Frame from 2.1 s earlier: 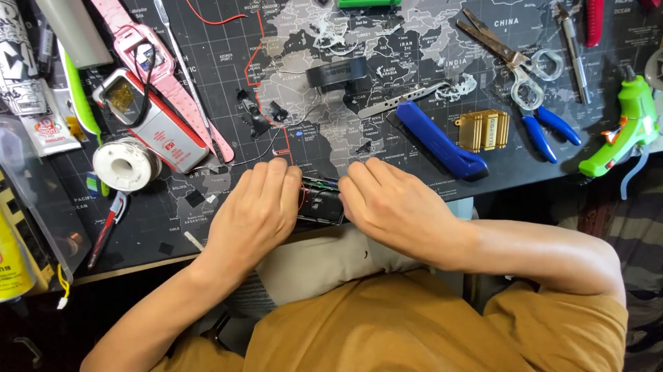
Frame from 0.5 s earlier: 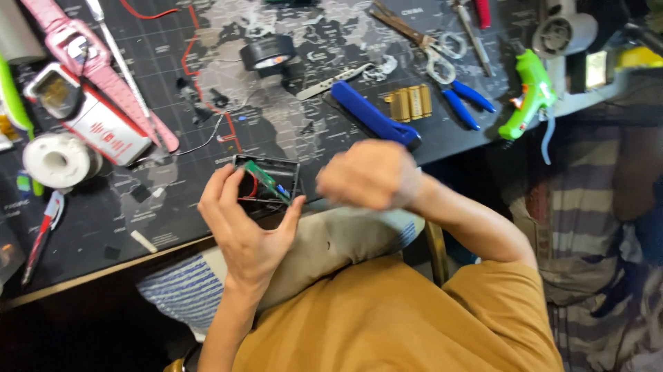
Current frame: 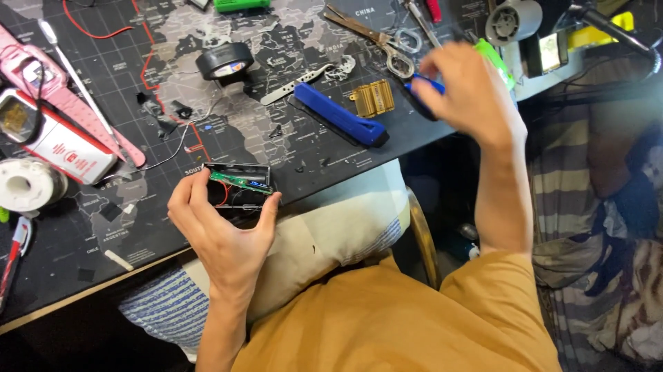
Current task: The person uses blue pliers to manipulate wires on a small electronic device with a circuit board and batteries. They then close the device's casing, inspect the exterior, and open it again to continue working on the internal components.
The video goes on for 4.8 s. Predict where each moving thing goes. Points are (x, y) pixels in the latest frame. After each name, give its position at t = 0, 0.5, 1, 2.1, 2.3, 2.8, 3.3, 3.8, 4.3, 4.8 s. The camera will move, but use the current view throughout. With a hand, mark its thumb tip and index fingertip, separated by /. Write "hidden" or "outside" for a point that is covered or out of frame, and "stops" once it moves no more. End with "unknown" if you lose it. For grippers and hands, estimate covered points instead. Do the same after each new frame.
small black and gray battery case with green circuit board: (238, 189) (236, 185) (228, 185) (225, 206) (224, 205) (221, 205) (212, 209) (220, 207) (216, 209) (201, 195)
blue-handled cutting pliers: (423, 91) (447, 107) (307, 137) (248, 178) (247, 177) (270, 175) (282, 175) (265, 194) (248, 202) (267, 171)
left hand: (276, 189)/(206, 172) (261, 192)/(196, 178) (254, 200)/(204, 185) (235, 222)/(214, 193) (235, 224)/(211, 185) (245, 216)/(203, 174) (237, 226)/(183, 202) (257, 222)/(191, 192) (259, 234)/(181, 198) (226, 239)/(191, 172)
right hand: (417, 84)/(424, 80) (438, 115)/(452, 86) (300, 165)/(313, 139) (252, 184)/(277, 174) (249, 184)/(275, 174) (260, 197)/(296, 174) (270, 202)/(308, 176) (247, 224)/(277, 207) (227, 229)/(255, 219) (254, 196)/(291, 174)

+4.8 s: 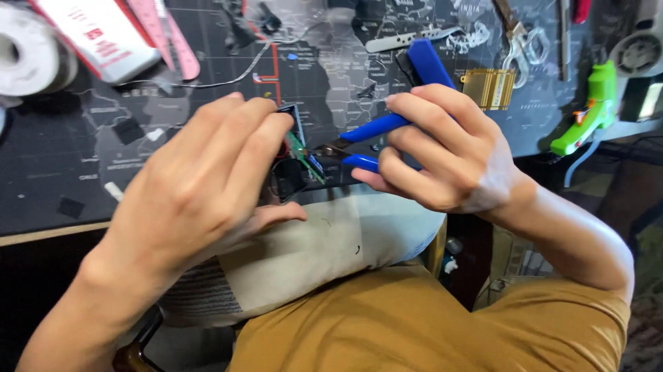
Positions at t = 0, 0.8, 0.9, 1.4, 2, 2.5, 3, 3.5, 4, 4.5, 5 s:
small black and gray battery case with green circuit board: (293, 155) (315, 151) (315, 151) (309, 151) (293, 152) (265, 164) (263, 172) (268, 175) (268, 175) (265, 172) (273, 170)
blue-handled cutting pliers: (365, 145) (361, 141) (358, 146) (374, 129) (377, 104) (375, 110) stops
left hand: (316, 226)/(282, 118) (345, 209)/(304, 113) (345, 210)/(306, 111) (336, 207)/(301, 112) (318, 209)/(283, 119) (306, 211)/(241, 140) (307, 217)/(228, 146) (285, 190)/(228, 134) (267, 199)/(225, 130) (266, 202)/(218, 137) outside/(214, 202)
right hand: (352, 174)/(404, 160) (347, 166)/(398, 154) (347, 167)/(398, 159) (367, 151)/(419, 141) (357, 151)/(383, 108) (306, 188)/(307, 162) (301, 173)/(311, 180) (516, 193)/(491, 174) (308, 202)/(296, 189) (283, 208)/(290, 176) outside/(231, 279)

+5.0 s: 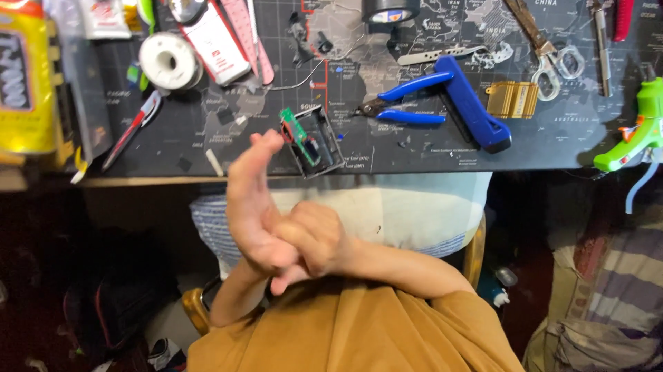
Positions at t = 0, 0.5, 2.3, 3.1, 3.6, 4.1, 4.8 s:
left hand: (288, 269)/(265, 146) (246, 268)/(267, 170) outside outside (149, 212)/(151, 164) (290, 197)/(264, 138) (321, 161)/(285, 107)
right hand: (273, 291)/(272, 220) (278, 267)/(289, 257) (195, 49)/outside unknown

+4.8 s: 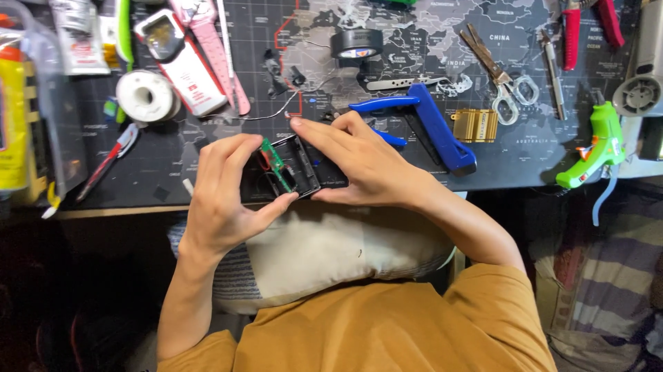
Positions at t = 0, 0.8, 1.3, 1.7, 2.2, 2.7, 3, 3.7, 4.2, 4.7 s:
left hand: (295, 191)/(257, 142) (315, 188)/(286, 141) (316, 184)/(292, 134) (315, 181)/(290, 133) (313, 181)/(290, 136) (311, 179)/(289, 130) (314, 174)/(288, 132) (308, 177)/(288, 138) (306, 172)/(289, 142) (303, 180)/(285, 145)

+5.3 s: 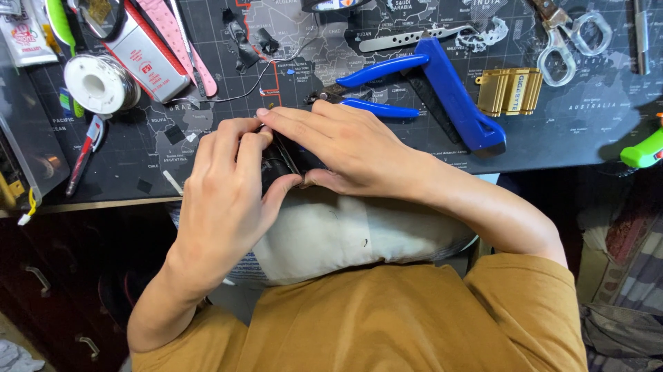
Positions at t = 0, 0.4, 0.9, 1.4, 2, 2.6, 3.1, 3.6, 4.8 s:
small black and gray battery case with green circuit board: (278, 160) (279, 163) (278, 163) (281, 197) (277, 214) (266, 250) (262, 264) (251, 274) (271, 274)
left hand: (291, 178)/(265, 140) (294, 175)/(270, 136) (293, 177)/(270, 139) (282, 227)/(258, 167) (286, 234)/(257, 171) (278, 272)/(243, 219) (277, 284)/(237, 230) (270, 289)/(221, 242) (277, 358)/(248, 288)
right hand: (302, 180)/(266, 115) (297, 179)/(267, 117) (306, 180)/(259, 111) (300, 242)/(284, 198) (277, 262)/(269, 216) (258, 284)/(260, 258) (265, 306)/(255, 279) (301, 308)/(260, 275) (312, 256)/(326, 250)

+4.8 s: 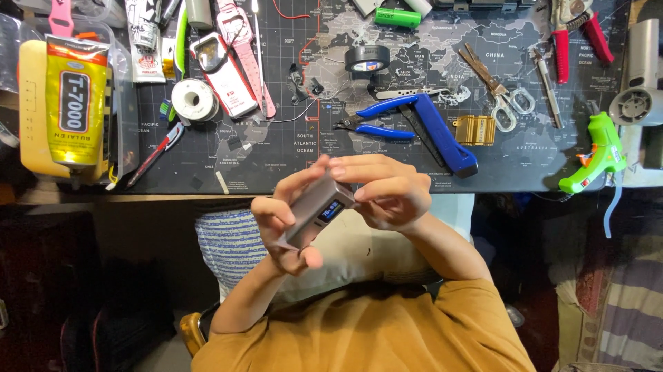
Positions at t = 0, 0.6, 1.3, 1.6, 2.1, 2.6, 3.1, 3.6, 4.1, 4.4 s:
small black and gray battery case with green circuit board: (316, 211) (316, 198) (314, 197) (314, 197) (313, 196) (300, 193) (304, 196) (305, 198) (266, 255) (261, 294)
left hand: (317, 274)/(295, 224) (328, 256)/(288, 218) (326, 255)/(287, 216) (327, 253)/(286, 217) (309, 252)/(279, 214) (241, 207)/(282, 165) (256, 202)/(296, 167) (253, 203)/(300, 169) (197, 313)/(260, 204) (190, 366)/(254, 235)
right hand: (346, 201)/(357, 196) (336, 200)/(336, 198) (334, 200)/(336, 199) (335, 198)/(336, 199) (337, 193)/(336, 196) (348, 230)/(335, 225) (354, 234)/(350, 235) (358, 202)/(355, 182) (329, 262)/(328, 231) (326, 299)/(322, 264)

